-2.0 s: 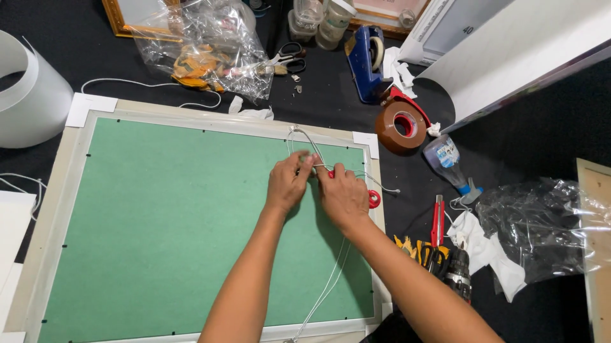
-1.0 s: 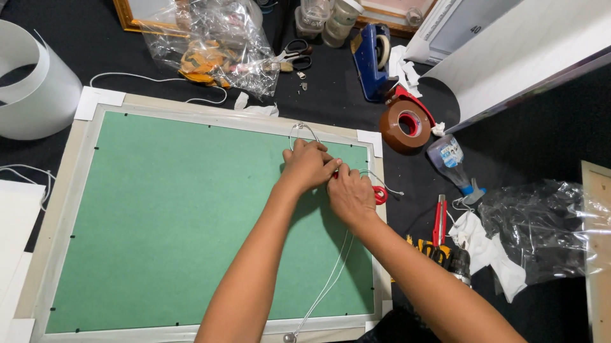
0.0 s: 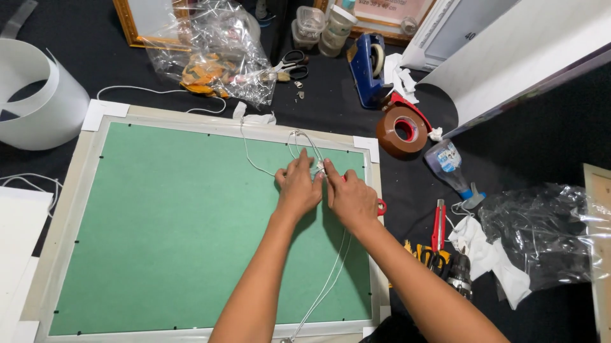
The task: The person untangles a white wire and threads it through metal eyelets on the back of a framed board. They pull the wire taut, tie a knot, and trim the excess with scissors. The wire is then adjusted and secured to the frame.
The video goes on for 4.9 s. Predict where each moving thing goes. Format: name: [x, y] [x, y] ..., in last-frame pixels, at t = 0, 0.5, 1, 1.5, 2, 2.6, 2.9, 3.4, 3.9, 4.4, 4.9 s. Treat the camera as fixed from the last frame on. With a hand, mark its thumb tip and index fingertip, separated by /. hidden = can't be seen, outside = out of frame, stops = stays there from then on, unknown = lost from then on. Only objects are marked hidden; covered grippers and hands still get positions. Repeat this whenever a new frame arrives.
long white looped cord: [319, 160] [322, 162] [321, 167] [338, 199] [338, 199] [338, 199] [338, 199] [327, 177] [330, 182] [326, 186] [295, 217]
short white cord piece: hidden hidden hidden [256, 149] [308, 262] [426, 229] [432, 221] stops
red utility knife with looped handle end: [358, 192] [351, 190] [363, 178] [425, 208] [420, 225] stops
left hand: [319, 176]/[306, 152] [319, 173]/[320, 176] [319, 173]/[319, 181] [302, 168]/[306, 158] [365, 304]/[372, 304] [330, 301]/[335, 274] [296, 294]/[282, 278] [287, 250]/[278, 241] [283, 241]/[278, 233] [279, 227]/[279, 223] [273, 226]/[276, 225]
right hand: [329, 180]/[326, 164] [325, 172]/[327, 163] [337, 176]/[340, 166] [410, 193]/[417, 184] [351, 243]/[337, 246] [445, 238]/[443, 228] [408, 228]/[415, 216] [308, 201]/[315, 190] [317, 200]/[317, 199] [299, 213]/[302, 216] [273, 242]/[272, 246]

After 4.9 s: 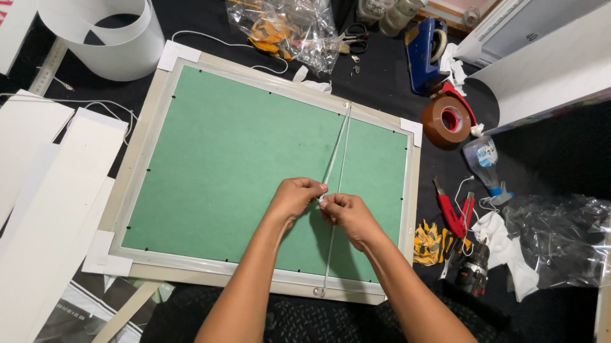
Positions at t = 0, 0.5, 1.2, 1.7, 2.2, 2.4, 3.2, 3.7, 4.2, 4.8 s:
long white looped cord: [338, 186] [337, 193] [338, 191] [336, 189] [341, 190] [338, 198] [341, 195] [340, 194] [339, 191] [336, 197]
left hand: [324, 189]/[325, 189] [332, 195]/[329, 194] [334, 191]/[331, 191] [334, 197]/[331, 196] [322, 189]/[323, 191] [322, 188]/[323, 190] [323, 188]/[325, 189] [322, 186]/[325, 187] [321, 185]/[325, 184] [325, 199]/[325, 200]
right hand: [322, 204]/[320, 208] [328, 206]/[327, 206] [335, 203]/[331, 202] [329, 205]/[327, 206] [344, 196]/[345, 203] [332, 230]/[337, 234] [330, 289]/[331, 289] [324, 292]/[328, 294] [328, 286]/[330, 292] [344, 234]/[341, 236]

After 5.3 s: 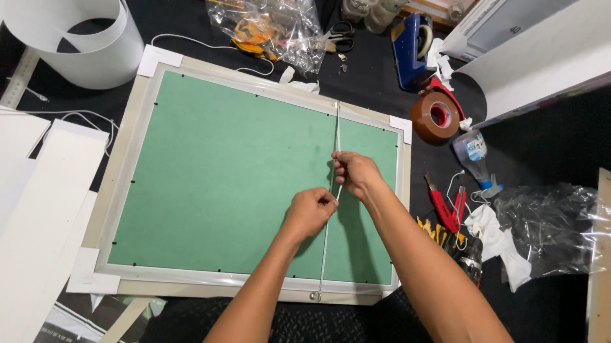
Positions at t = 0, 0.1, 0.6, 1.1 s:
long white looped cord: [334, 181] [334, 181] [334, 179] [354, 178]
left hand: [333, 204]/[334, 205] [338, 203]/[332, 203] [329, 212]/[325, 214] [353, 193]/[348, 189]
right hand: [338, 155]/[333, 154] [343, 156]/[338, 156] [366, 180]/[361, 181] [379, 174]/[373, 172]

